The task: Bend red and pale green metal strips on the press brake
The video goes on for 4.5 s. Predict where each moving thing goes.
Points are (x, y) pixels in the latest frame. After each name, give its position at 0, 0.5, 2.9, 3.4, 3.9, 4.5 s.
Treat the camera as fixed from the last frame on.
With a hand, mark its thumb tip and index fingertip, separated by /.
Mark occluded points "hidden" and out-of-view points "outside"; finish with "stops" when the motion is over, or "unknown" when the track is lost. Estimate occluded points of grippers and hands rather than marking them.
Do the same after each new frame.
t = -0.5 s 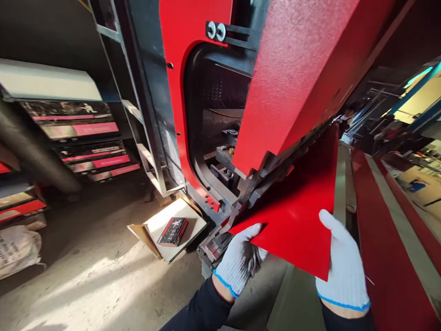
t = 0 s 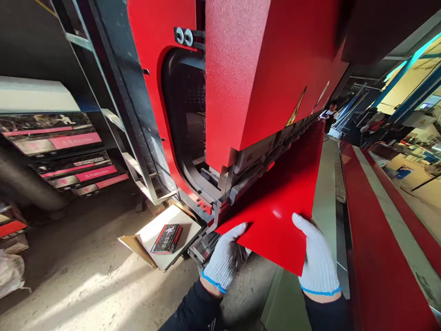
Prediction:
red and pale green metal strip: (286, 193) (290, 194) (230, 170) (232, 171) (238, 181) (244, 190)
left hand: (247, 226)/(248, 220) (242, 251)/(247, 251) (180, 180)/(188, 177) (180, 179)/(182, 175) unknown
right hand: (298, 224)/(292, 215) (295, 232)/(291, 228) unknown

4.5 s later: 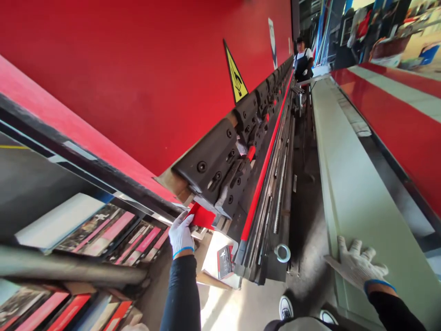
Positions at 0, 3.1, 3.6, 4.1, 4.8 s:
red and pale green metal strip: (256, 188) hidden (274, 158) (336, 148) (283, 136)

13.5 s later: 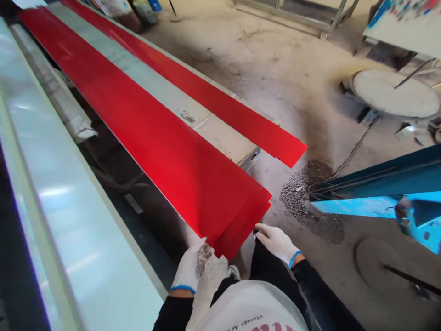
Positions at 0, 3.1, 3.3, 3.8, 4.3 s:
right hand: (258, 235)/(254, 228) outside outside outside outside

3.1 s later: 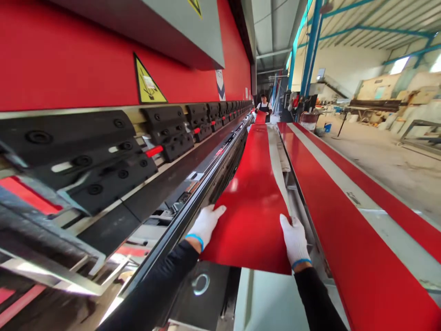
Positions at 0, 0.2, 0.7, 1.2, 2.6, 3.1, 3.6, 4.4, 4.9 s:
red metal strip: (254, 188) (245, 192) (202, 204) (209, 209) (205, 200) (204, 199) (202, 199) (209, 197) (211, 196)
right hand: (282, 213)/(283, 219) (274, 219)/(272, 223) (231, 247)/(229, 248) (233, 239)/(239, 238) (219, 228)/(228, 218) (221, 227)/(226, 222) (218, 224)/(223, 222) (223, 225)/(230, 222) unknown

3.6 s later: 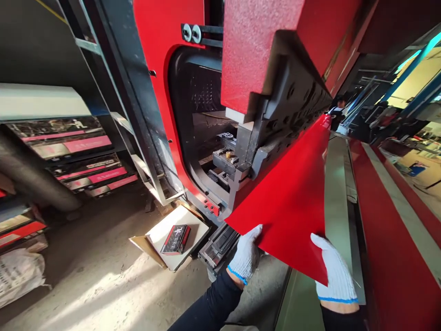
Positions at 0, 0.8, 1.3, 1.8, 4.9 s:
red metal strip: (293, 193) (297, 195) (297, 194) (304, 190) (243, 170)
left hand: (263, 226)/(260, 224) (261, 227)/(260, 225) (260, 226)/(262, 223) (259, 220)/(266, 215) (224, 175)/(233, 175)

